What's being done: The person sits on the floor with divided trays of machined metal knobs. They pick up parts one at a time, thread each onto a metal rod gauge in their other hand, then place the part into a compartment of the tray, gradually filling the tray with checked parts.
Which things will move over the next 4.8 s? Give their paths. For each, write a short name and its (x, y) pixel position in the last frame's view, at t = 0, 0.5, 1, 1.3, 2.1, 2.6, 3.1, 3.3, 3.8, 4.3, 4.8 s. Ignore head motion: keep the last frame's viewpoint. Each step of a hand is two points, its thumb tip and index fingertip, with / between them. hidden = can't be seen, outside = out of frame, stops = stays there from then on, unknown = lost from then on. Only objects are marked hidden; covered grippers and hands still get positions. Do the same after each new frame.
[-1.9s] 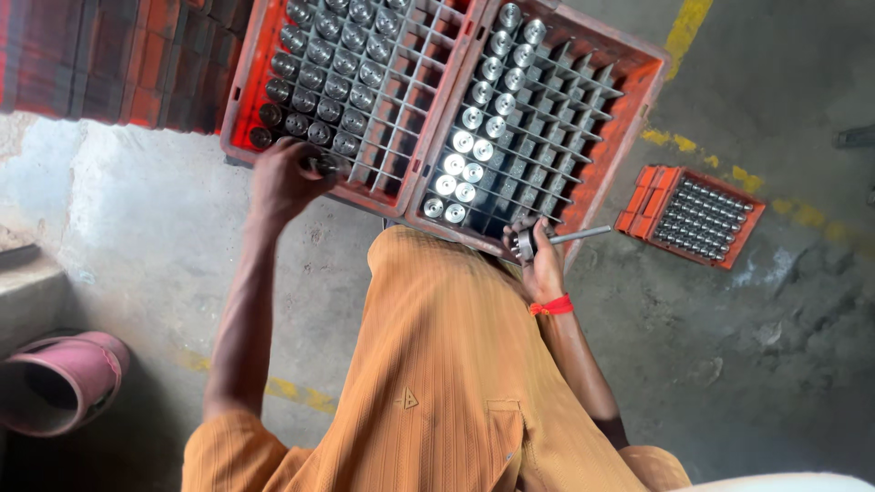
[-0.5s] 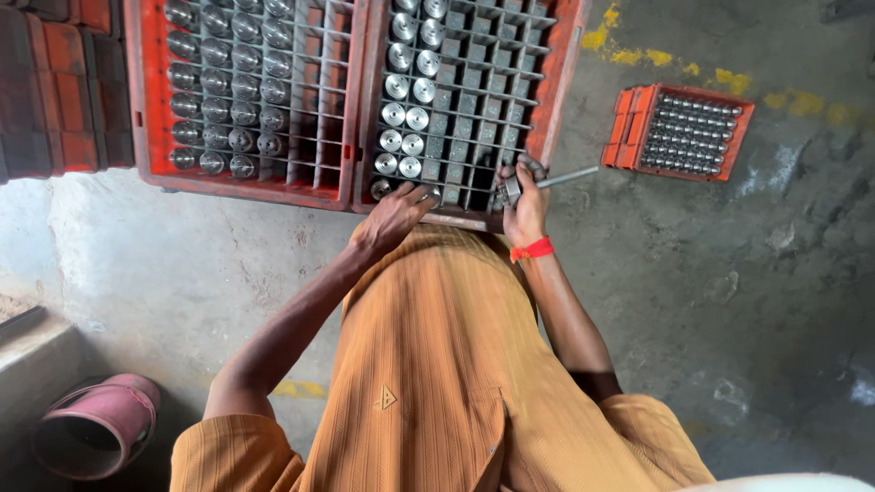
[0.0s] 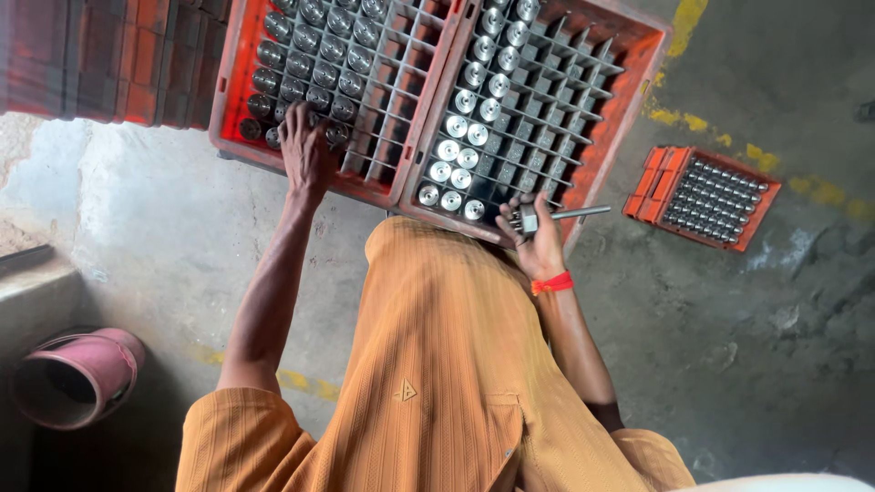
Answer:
metal rod gauge: (547, 216) (526, 210) (530, 212) (580, 205) (543, 213) (527, 203) (542, 209) (588, 209) (565, 227) (543, 228) (541, 200)
machined metal knob: (335, 135) (394, 136) (496, 225) (483, 200) (485, 188) stops
machined metal knob: (343, 109) (343, 109) (343, 109) (343, 109) (343, 111) (457, 184) (500, 225) (486, 184) (494, 168) stops
machined metal knob: (351, 85) (351, 85) (351, 85) (351, 85) (351, 85) (351, 85) (351, 85) (351, 85) (351, 85) (326, 82) (493, 216)
left hand: (349, 139)/(334, 114) (421, 153)/(414, 153) (492, 246)/(488, 226) (472, 212)/(483, 185) (357, 119)/(339, 87) (469, 195)/(462, 168) (504, 250)/(497, 232) (481, 198)/(480, 168) (376, 117)/(387, 94) (350, 100)/(336, 71) (493, 228)/(492, 208)
right hand: (545, 193)/(526, 202) (512, 192)/(510, 186) (512, 189)/(513, 182) (569, 180)/(571, 172) (539, 194)/(521, 201) (516, 178)/(516, 172) (525, 188)/(526, 180) (580, 184)/(582, 176) (588, 204)/(570, 206) (540, 204)/(525, 205) (526, 179)/(528, 173)

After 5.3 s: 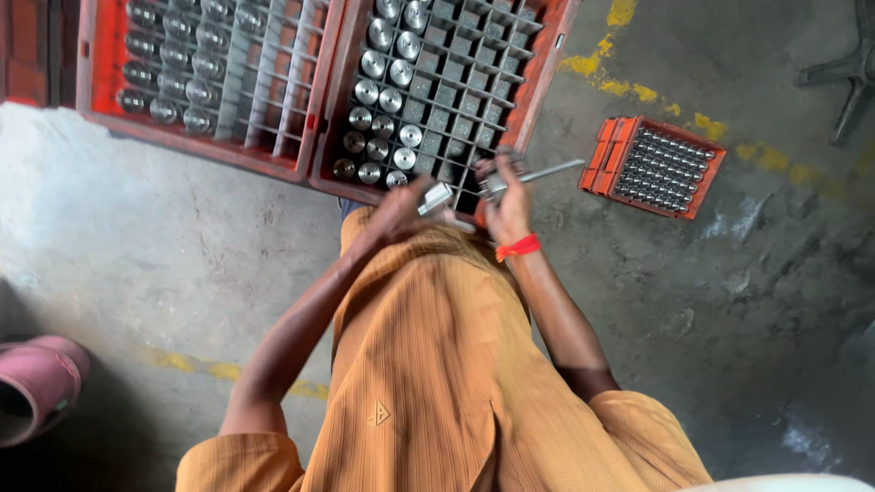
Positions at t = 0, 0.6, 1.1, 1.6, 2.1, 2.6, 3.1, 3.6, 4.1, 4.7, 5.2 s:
metal rod gauge: (517, 179) (519, 191) (484, 177) (469, 165) (458, 159) (552, 164) (570, 108) (561, 90) (582, 140) (488, 205) (472, 158)
red divided crate: (212, 57) (212, 57) (212, 57) (212, 57) (212, 57) (212, 57) (212, 57) (228, 10) stops
machined metal knob: (435, 200) (422, 110) stops
machined metal knob: (250, 19) (250, 19) (256, 16) (364, 127) (422, 170) (418, 83) (429, 84) stops
machined metal knob: outside outside outside outside outside outside outside outside outside outside (429, 178)
left hand: (450, 217)/(441, 183) (376, 83)/(387, 70) (286, 28)/outside (395, 130)/(378, 128) (419, 185)/(413, 144) (412, 98)/(437, 69) (134, 33)/outside (130, 41)/(126, 76) (233, 18)/outside (265, 4)/outside (432, 192)/(430, 170)
right hand: (502, 158)/(500, 152) (530, 169)/(513, 166) (479, 155)/(464, 159) (455, 141)/(451, 133) (436, 133)/(439, 126) (547, 134)/(551, 128) (546, 88)/(563, 95) (525, 77)/(540, 92) (620, 114)/(591, 110) (482, 176)/(472, 177) (454, 134)/(457, 129)

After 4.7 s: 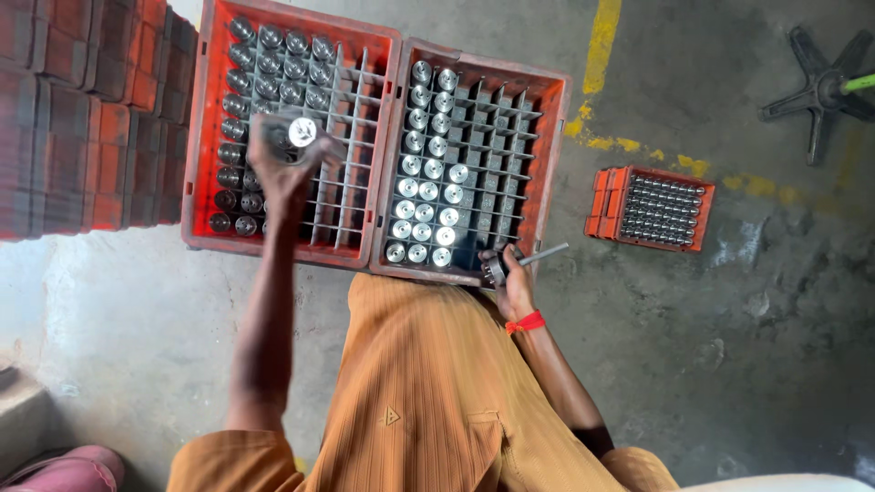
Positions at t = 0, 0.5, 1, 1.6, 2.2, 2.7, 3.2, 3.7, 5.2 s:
metal rod gauge: (514, 265) (499, 228) (559, 224) (547, 256) (494, 254) (488, 244) (568, 241) (553, 275) (493, 245)
machined metal knob: (301, 133) (462, 249) (451, 181) (459, 152) stops
machined metal knob: (317, 98) (317, 98) (317, 98) (317, 98) (335, 152) (456, 260) (450, 159) (461, 131) (461, 131)
machined metal knob: (320, 74) (320, 74) (320, 74) (320, 74) (320, 74) (320, 74) (320, 74) (320, 74) (463, 266)
left hand: (325, 133)/(301, 120) (465, 260)/(460, 242) (453, 199)/(439, 181) (329, 111)/(306, 80) (365, 157)/(360, 153) (458, 277)/(449, 262) (452, 166)/(446, 138) (355, 92)/(350, 74) (468, 289)/(460, 272)
right hand: (505, 240)/(496, 242) (481, 210)/(482, 206) (544, 201)/(546, 194) (557, 232)/(541, 237) (484, 237)/(478, 233) (466, 224)/(468, 217) (558, 219)/(561, 212) (570, 253)/(553, 251) (471, 231)/(470, 223)

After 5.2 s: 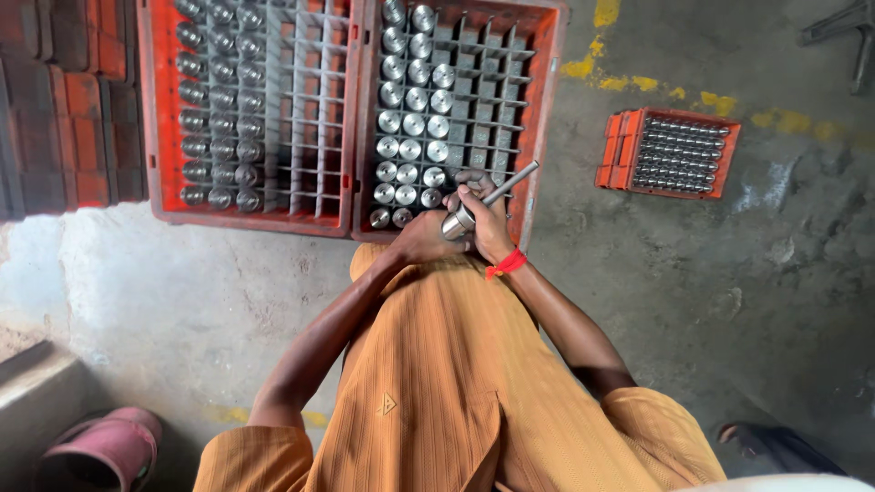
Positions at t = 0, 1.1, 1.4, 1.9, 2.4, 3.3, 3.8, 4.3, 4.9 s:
metal rod gauge: (487, 201) (526, 224) (510, 225) (506, 219) (510, 228) (479, 194) (545, 194) (521, 211) (508, 215)
machined metal knob: (457, 225) (446, 48) stops
machined metal knob: outside outside outside (299, 3) outside (449, 215) (440, 30) (448, 22) (448, 22)
machined metal knob: (247, 200) (247, 200) (247, 200) (247, 200) (247, 200) (247, 200) (247, 200) (247, 200) (202, 204)
left hand: (463, 249)/(456, 231) (299, 1)/outside outside (311, 12)/outside (324, 0)/outside (456, 236)/(445, 221) (439, 46)/outside (316, 164)/(310, 141) (229, 208)/(201, 194)
right hand: (463, 187)/(461, 179) (533, 197)/(518, 204) (506, 204)/(491, 207) (499, 198)/(486, 201) (503, 207)/(489, 208) (454, 180)/(454, 172) (533, 168)/(534, 163) (538, 185)/(520, 191) (497, 194)/(486, 201)

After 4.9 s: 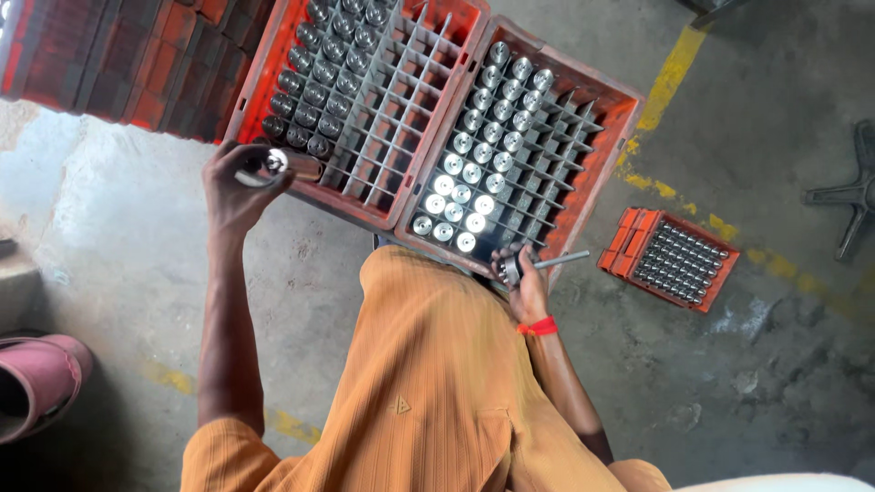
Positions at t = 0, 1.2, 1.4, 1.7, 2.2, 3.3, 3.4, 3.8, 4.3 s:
metal rod gauge: (530, 267) (560, 265) (556, 269) (549, 267) (521, 271) (566, 264) (562, 267) (556, 270) (522, 260)
machined metal knob: (273, 163) (477, 253) stops
machined metal knob: (319, 146) (319, 146) (319, 146) (319, 146) (280, 148) (478, 233) (489, 236) stops
left hand: (290, 175)/(271, 154) (470, 260)/(476, 253) (453, 241)/(464, 239) (327, 159)/(315, 136) (310, 146)/(300, 131) (456, 243)/(492, 233) (457, 247)/(486, 235) (336, 138)/(316, 110) (356, 144)/(358, 126)
right hand: (527, 244)/(514, 248) (553, 241)/(556, 235) (550, 247)/(551, 241) (560, 244)/(545, 249) (517, 249)/(509, 249) (559, 241)/(562, 235) (556, 246)/(558, 240) (559, 247)/(543, 249) (519, 240)/(510, 236)

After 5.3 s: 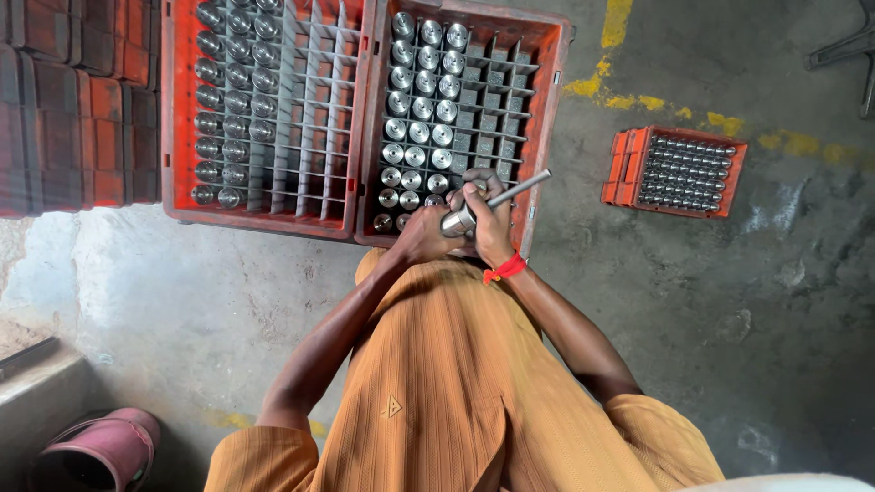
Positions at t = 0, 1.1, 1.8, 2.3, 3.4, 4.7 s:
metal rod gauge: (491, 202) (521, 215) (487, 191) (499, 201) (511, 219) (549, 208)
machined metal knob: (457, 221) (460, 184) stops
machined metal knob: (262, 130) (262, 130) (412, 187) (464, 223) (466, 161) (466, 161)
machined metal knob: (264, 107) (264, 107) (264, 107) (264, 107) (246, 103) (458, 135)
left hand: (462, 242)/(454, 227) (285, 131)/(254, 115) (430, 194)/(412, 173) (474, 247)/(465, 219) (277, 105)/(244, 85) (449, 149)/(481, 126)
right hand: (466, 183)/(467, 178) (515, 193)/(499, 203) (470, 174)/(471, 169) (483, 182)/(483, 174) (505, 200)/(492, 206) (535, 183)/(535, 179)

